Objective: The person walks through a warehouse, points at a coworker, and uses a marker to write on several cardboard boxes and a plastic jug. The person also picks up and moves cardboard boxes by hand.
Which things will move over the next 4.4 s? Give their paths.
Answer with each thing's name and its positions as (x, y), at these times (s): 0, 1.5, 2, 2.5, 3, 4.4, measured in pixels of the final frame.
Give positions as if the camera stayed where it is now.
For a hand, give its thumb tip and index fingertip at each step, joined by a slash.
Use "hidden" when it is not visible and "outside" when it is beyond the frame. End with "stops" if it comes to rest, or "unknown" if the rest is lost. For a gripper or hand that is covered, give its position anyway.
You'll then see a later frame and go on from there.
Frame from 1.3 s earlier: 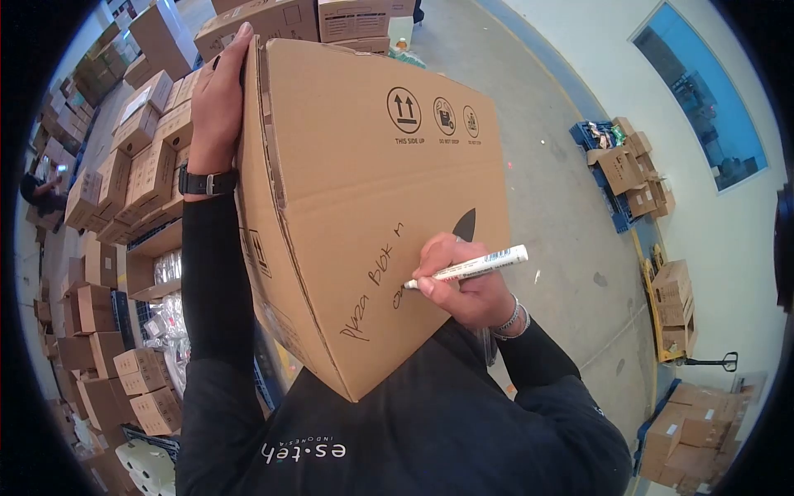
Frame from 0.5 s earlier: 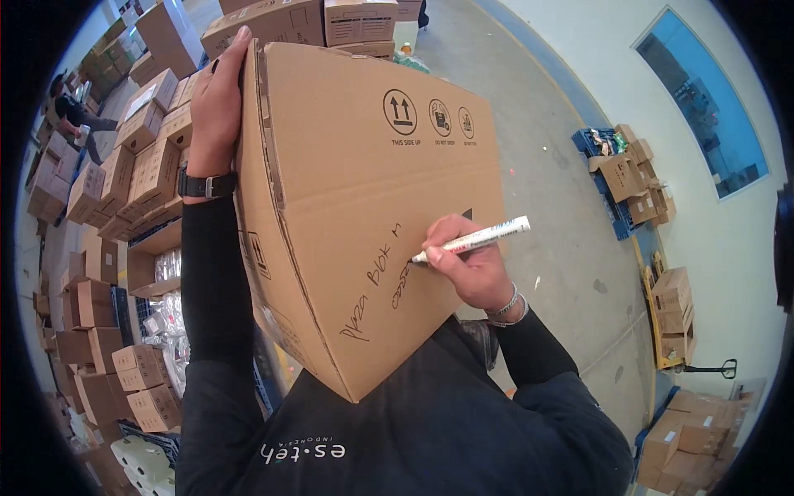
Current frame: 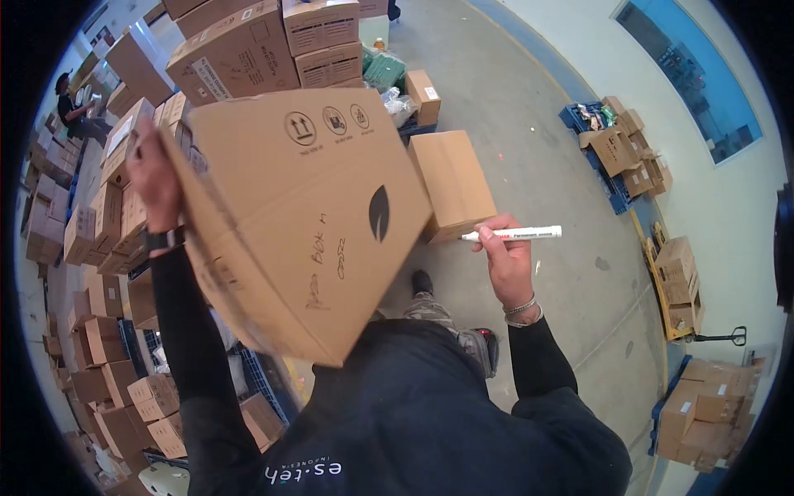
white permanent marker: (511, 234) hidden (601, 225) (421, 329) (396, 333) (439, 285)
black marker cap: hidden hidden (184, 106) (209, 90) (197, 105) (202, 94)
large cardboard box with leaf logo: (298, 217) (398, 247) (370, 178) (356, 226) (342, 246) (353, 240)
left hand: (159, 128)/(169, 118) (242, 278)/(249, 265) (201, 88)/(215, 97) (239, 66)/(251, 93) (222, 78)/(238, 105) (233, 67)/(245, 96)
right hand: (484, 231)/(481, 232) (524, 196)/(511, 194) (601, 213)/(588, 199) (382, 339)/(368, 319) (361, 343)/(349, 334) (397, 294)/(387, 291)

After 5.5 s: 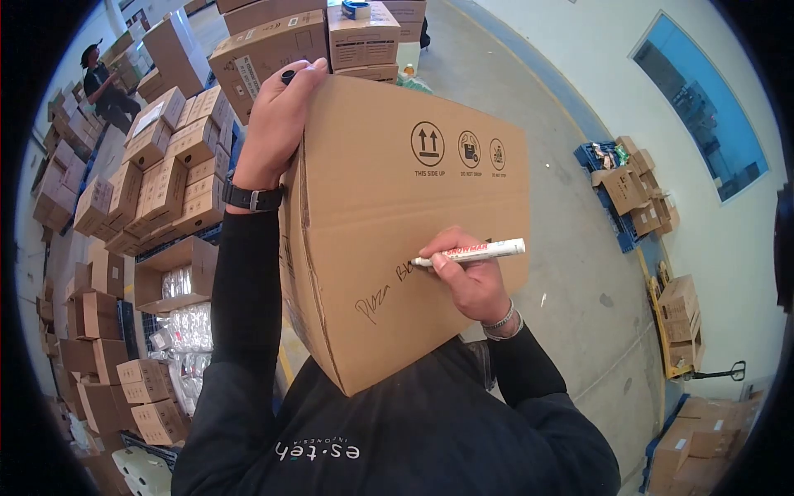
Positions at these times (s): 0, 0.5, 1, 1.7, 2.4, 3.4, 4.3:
white permanent marker: (471, 254) (487, 255) (483, 244) (472, 289) (469, 281) (500, 255) (575, 259)
large cardboard box with leaf logo: (399, 223) (399, 225) (400, 225) (400, 224) (400, 227) (398, 216) (301, 177)
left hand: (319, 62)/(332, 80) (316, 64)/(329, 79) (314, 66)/(327, 81) (310, 66)/(325, 79) (314, 68)/(326, 81) (323, 67)/(327, 68) (285, 211)/(281, 212)
right hand: (437, 259)/(429, 259) (451, 262)/(444, 262) (454, 245)/(446, 242) (443, 289)/(435, 283) (436, 292)/(432, 291) (475, 251)/(469, 253) (565, 247)/(558, 248)

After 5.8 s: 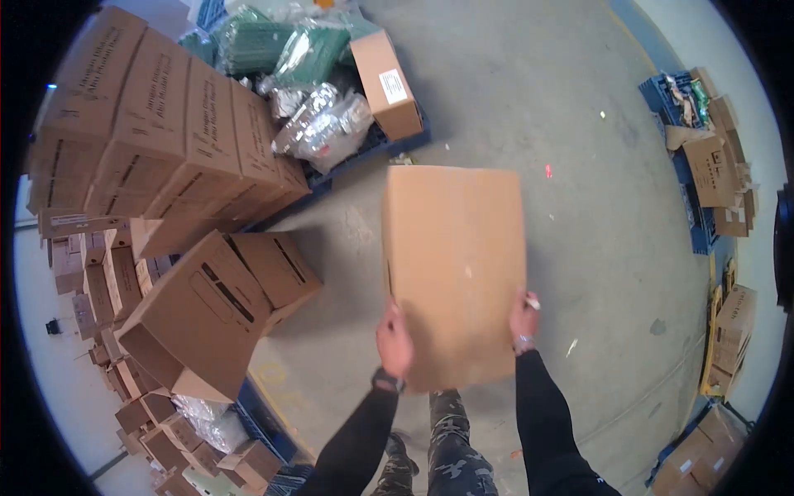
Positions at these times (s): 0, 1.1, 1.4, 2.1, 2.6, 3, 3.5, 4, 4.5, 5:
white permanent marker: (532, 301) outside hidden hidden hidden hidden hidden hidden hidden hidden
right hand: (520, 292)/(520, 296) outside unknown

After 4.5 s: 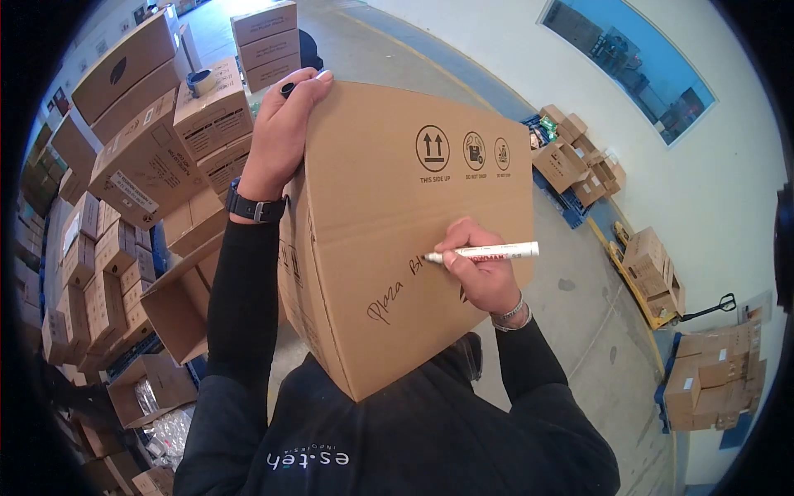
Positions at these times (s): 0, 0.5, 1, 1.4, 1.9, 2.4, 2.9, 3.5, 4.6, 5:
white permanent marker: (483, 253) (487, 242) (495, 235) (503, 238) (473, 298) (481, 288) (488, 276) (543, 282) (590, 179) (561, 133)
black marker cap: (287, 91) (286, 87) (284, 90) (283, 94) (287, 93) (290, 93) (292, 91) (351, 162) hidden hidden
large cardboard box with leaf logo: (401, 233) (399, 232) (400, 233) (400, 234) (403, 236) (404, 236) (405, 235) (398, 247) (343, 243) (343, 243)
left hand: (326, 80)/(330, 99) (325, 79)/(332, 91) (322, 88)/(328, 88) (318, 85)/(326, 96) (323, 95)/(331, 90) (323, 92)/(331, 89) (330, 84)/(337, 94) (365, 156)/(356, 165) (470, 233)/(460, 243) (506, 209)/(503, 212)
right hand: (447, 259)/(445, 259) (451, 246)/(448, 249) (461, 236)/(459, 237) (469, 243)/(466, 243) (442, 302)/(440, 298) (450, 292)/(450, 292) (456, 280)/(456, 280) (522, 276)/(520, 278) (577, 176)/(577, 179) (549, 132)/(550, 138)

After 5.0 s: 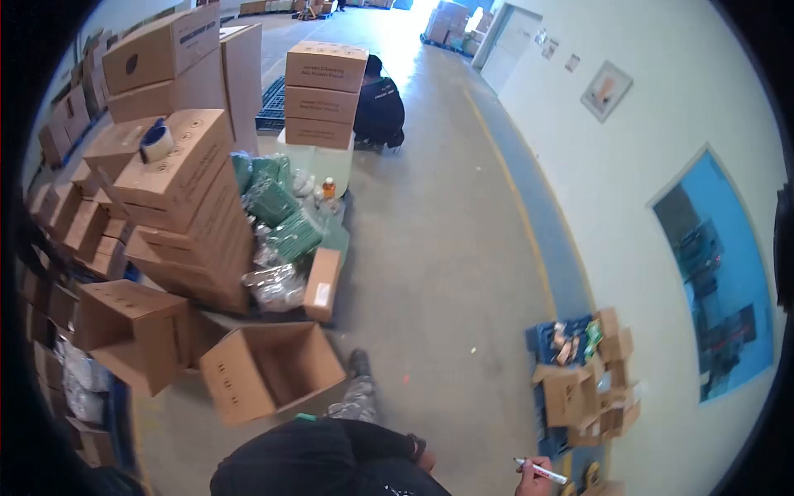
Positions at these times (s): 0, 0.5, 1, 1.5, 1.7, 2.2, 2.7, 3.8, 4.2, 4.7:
white permanent marker: (541, 471) (526, 289) (374, 247) (318, 272) (318, 274) (318, 271) (317, 268) (318, 259) stops
left hand: (425, 472)/(423, 469) (464, 371)/(460, 374) (373, 306)/(377, 310) (376, 355)/(380, 360) (374, 356)/(378, 362) (374, 353)/(380, 360) (376, 352)/(382, 360) stops
right hand: (526, 462)/(524, 465) (507, 287)/(508, 291) (368, 255)/(367, 257) (315, 279)/(315, 279) (316, 280)/(315, 280) (316, 279)/(316, 278) (315, 275)/(316, 275) (316, 267)/(317, 267) stops

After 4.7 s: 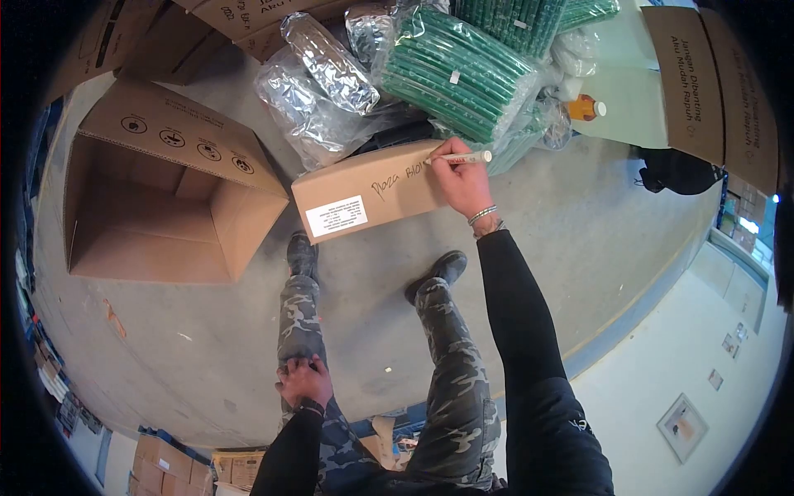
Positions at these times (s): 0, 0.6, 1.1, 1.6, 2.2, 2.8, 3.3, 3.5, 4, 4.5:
white permanent marker: (459, 159) (473, 162) (444, 199) (451, 191) (459, 186) (512, 263) (564, 410) (582, 411) (656, 340) (740, 261)
black marker cap: hidden hidden hidden hidden hidden hidden (434, 358) (667, 413) hidden hidden
left hand: (314, 360)/(306, 366) (316, 360)/(308, 366) (317, 360)/(308, 367) (317, 359)/(308, 366) (317, 360)/(308, 366) (318, 357)/(306, 362) (463, 352)/(425, 370) (577, 338)/(559, 351) unknown
right hand: (435, 159)/(437, 162) (448, 159)/(451, 163) (423, 197)/(424, 197) (430, 192)/(431, 192) (437, 186)/(439, 187) (496, 258)/(495, 256) (561, 401)/(552, 405) (583, 405)/(573, 408) (654, 336)/(647, 340) (742, 253)/(738, 249)

